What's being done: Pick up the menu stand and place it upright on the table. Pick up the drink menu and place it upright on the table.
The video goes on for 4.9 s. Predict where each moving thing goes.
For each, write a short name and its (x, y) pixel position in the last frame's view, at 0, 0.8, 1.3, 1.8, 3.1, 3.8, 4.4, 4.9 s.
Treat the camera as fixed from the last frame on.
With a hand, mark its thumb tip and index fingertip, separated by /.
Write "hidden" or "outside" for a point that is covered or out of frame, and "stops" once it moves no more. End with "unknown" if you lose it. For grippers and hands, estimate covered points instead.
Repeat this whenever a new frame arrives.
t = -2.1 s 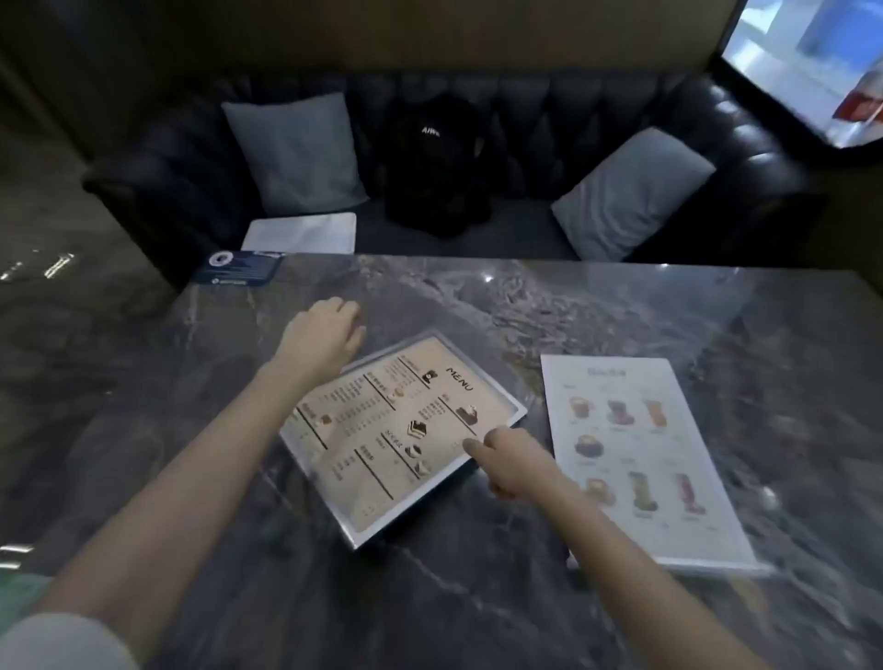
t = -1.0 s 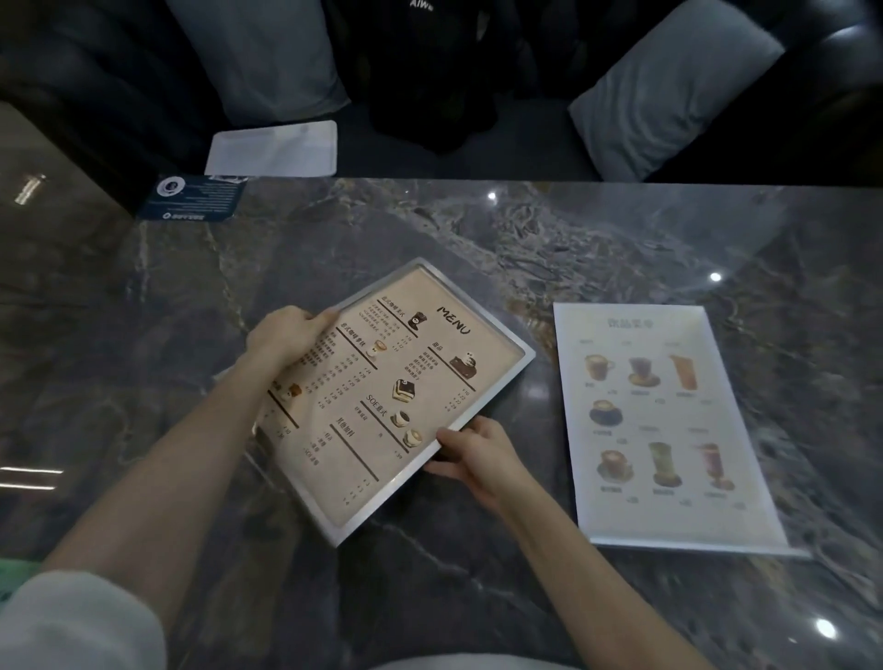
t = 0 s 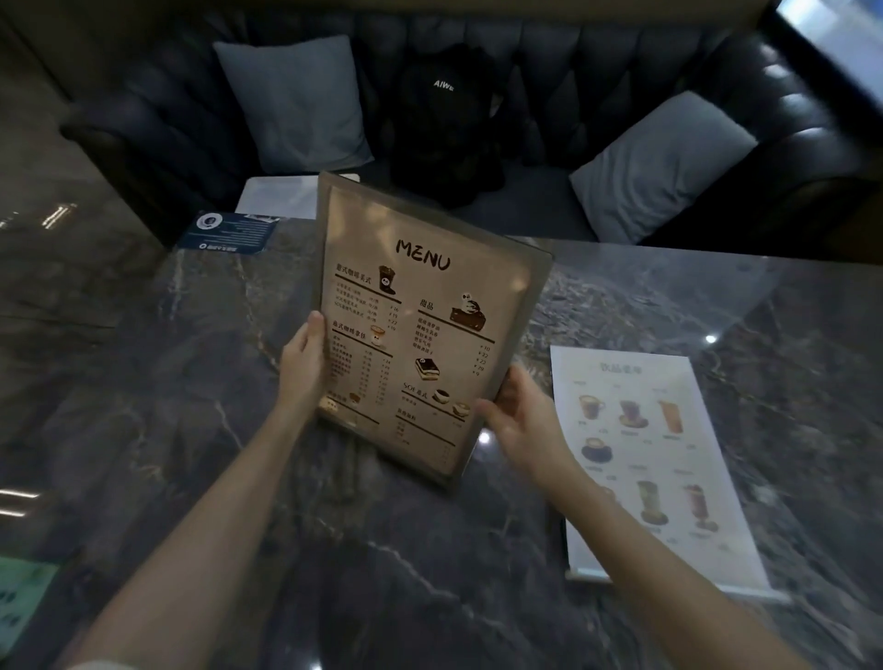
brown metal-framed menu stand: (410, 338) (386, 354) (393, 357) (400, 359) stops
white acrylic drink menu: (648, 460) (648, 460) (648, 460) (648, 460) (646, 408) (641, 409) (637, 439) (652, 440)
left hand: (320, 313)/(343, 321) (302, 327)/(323, 333) (327, 357)/(307, 349) (579, 475)/(556, 439) (595, 496)/(576, 464) (573, 469)/(549, 441) (568, 475)/(546, 447) (579, 468)/(558, 447)
right hand: (474, 401)/(477, 372) (454, 421)/(457, 396) (483, 428)/(473, 412) (742, 467)/(730, 446) (740, 522)/(753, 486) (731, 501)/(729, 480) (731, 510)/(727, 495) (736, 517)/(742, 490)

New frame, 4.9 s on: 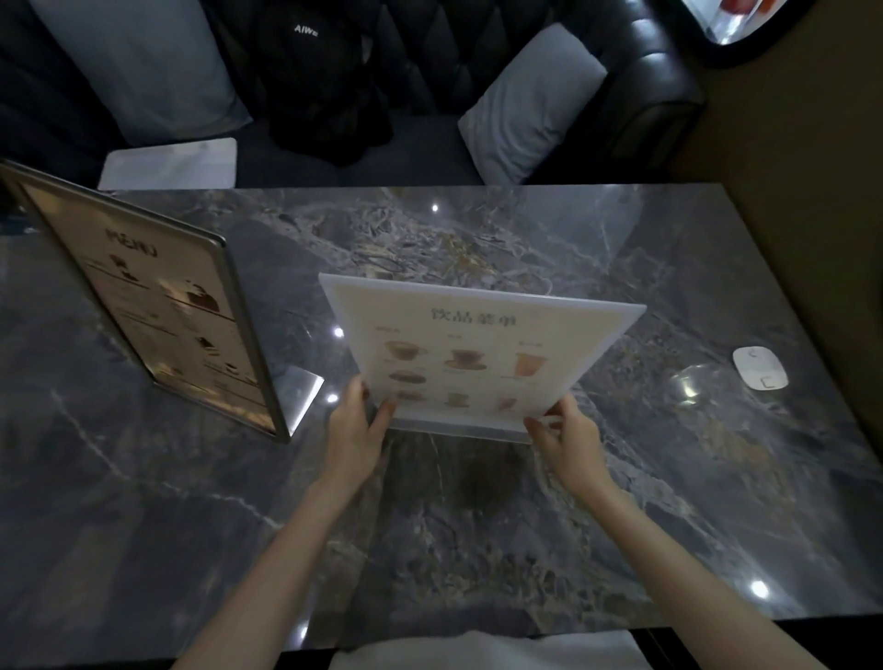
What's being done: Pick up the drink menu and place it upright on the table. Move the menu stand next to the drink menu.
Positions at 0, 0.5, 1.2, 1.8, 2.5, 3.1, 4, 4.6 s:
white acrylic drink menu: (468, 363) (501, 348) (790, 311) (866, 359) (838, 364) (853, 360) (859, 385) (859, 385)
left hand: (391, 397)/(377, 381) (425, 352)/(413, 363) (765, 278)/(753, 264) outside outside/(878, 307) (865, 341)/(839, 337) (368, 359)/(364, 313) (98, 338)/(48, 306)
right hand: (528, 417)/(536, 394) (565, 408)/(563, 401) (864, 430)/(863, 426) outside outside outside (467, 362)/(471, 319) (238, 397)/(268, 322)

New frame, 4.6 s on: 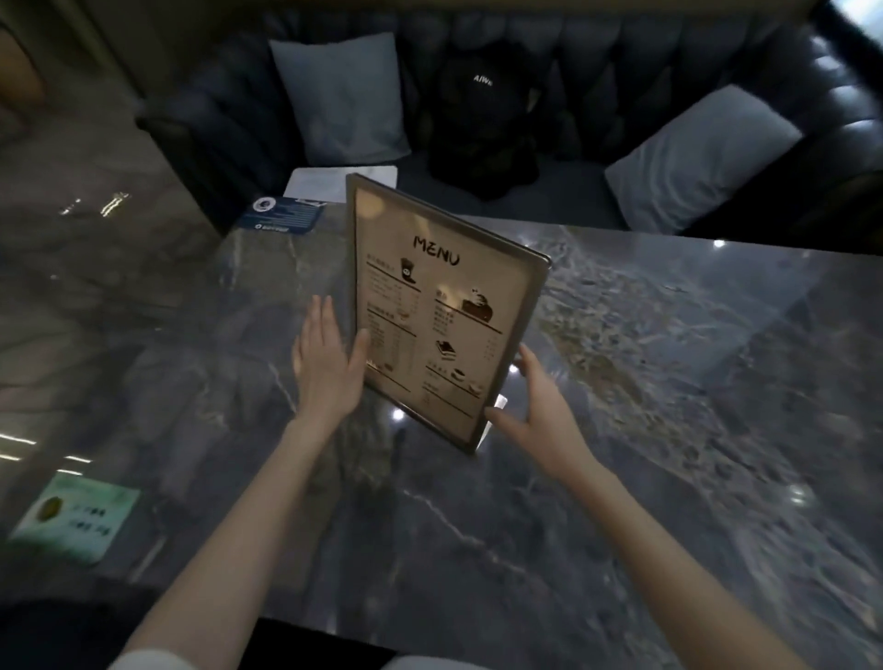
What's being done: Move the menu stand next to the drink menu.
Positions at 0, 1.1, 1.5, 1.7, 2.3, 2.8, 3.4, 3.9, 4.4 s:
brown metal-framed menu stand: (430, 321) (443, 313) (571, 322) (692, 331) outside outside outside outside outside
left hand: (363, 327)/(326, 293) (374, 266)/(398, 290) (492, 262)/(505, 292) (597, 260)/(606, 293) outside outside outside outside outside
right hand: (481, 404)/(512, 338) (493, 386)/(490, 367) (604, 403)/(604, 384) (715, 423)/(710, 401) outside outside outside outside outside

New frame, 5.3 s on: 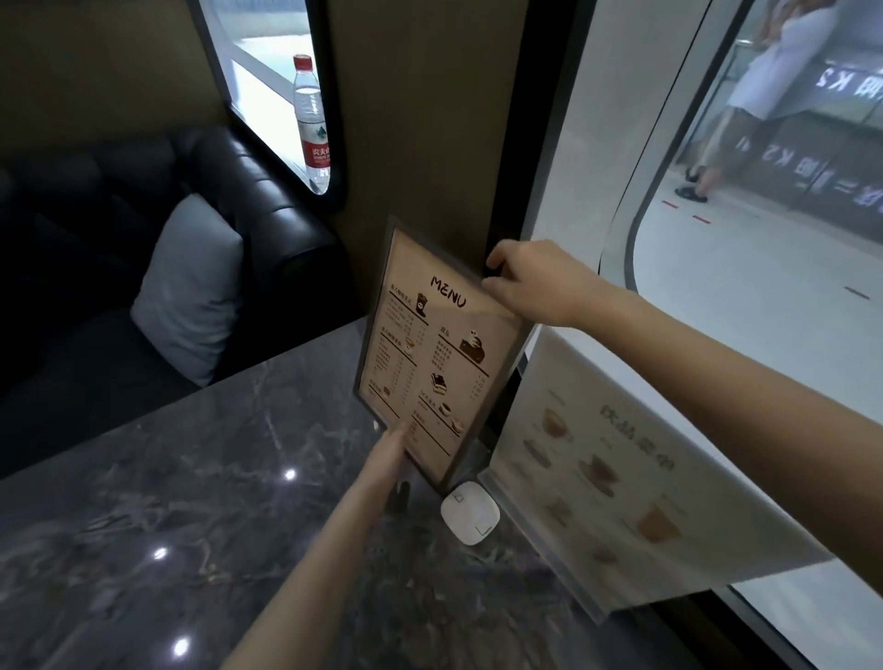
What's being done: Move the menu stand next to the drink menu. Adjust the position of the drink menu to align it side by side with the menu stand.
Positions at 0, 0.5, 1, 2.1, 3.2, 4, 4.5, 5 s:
brown metal-framed menu stand: (435, 356) (439, 350) (461, 343) (462, 345) (468, 367) stops
white acrylic drink menu: (604, 479) (604, 479) (604, 479) (604, 479) (581, 458) (585, 460) stops
left hand: (407, 422)/(413, 423) (410, 426)/(420, 427) (427, 417)/(432, 424) (437, 424)/(440, 421) (566, 599)/(548, 539) (539, 610)/(527, 550) (540, 605)/(532, 546) (539, 616)/(531, 552)
right hand: (479, 275)/(486, 263) (490, 294)/(487, 293) (514, 285)/(514, 286) (536, 292)/(530, 292) (736, 468)/(732, 497) (749, 439)/(735, 460) (741, 419)/(717, 416) (740, 422)/(713, 419)

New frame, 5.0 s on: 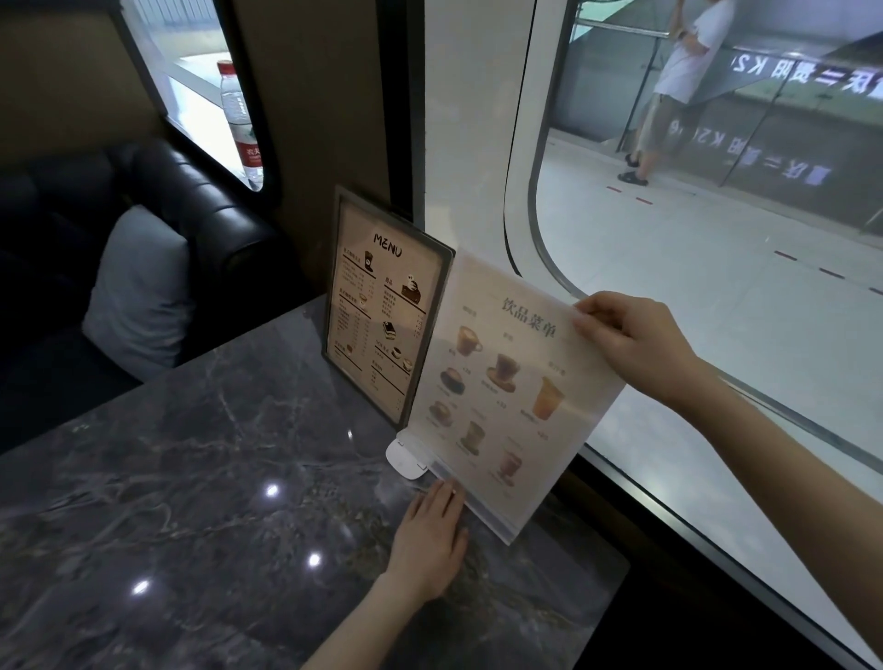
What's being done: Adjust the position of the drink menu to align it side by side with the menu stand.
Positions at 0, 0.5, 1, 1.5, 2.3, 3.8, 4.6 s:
left hand: (468, 520)/(461, 472) (467, 518)/(462, 472) (467, 518)/(463, 471) (462, 510)/(456, 469) (418, 469)/(408, 456) (458, 495)/(451, 461) (462, 491)/(454, 459)
right hand: (579, 313)/(563, 316) (577, 308)/(561, 316) (567, 305)/(556, 296) (550, 303)/(544, 278) (547, 301)/(530, 269) (536, 298)/(529, 275) (537, 292)/(520, 279)

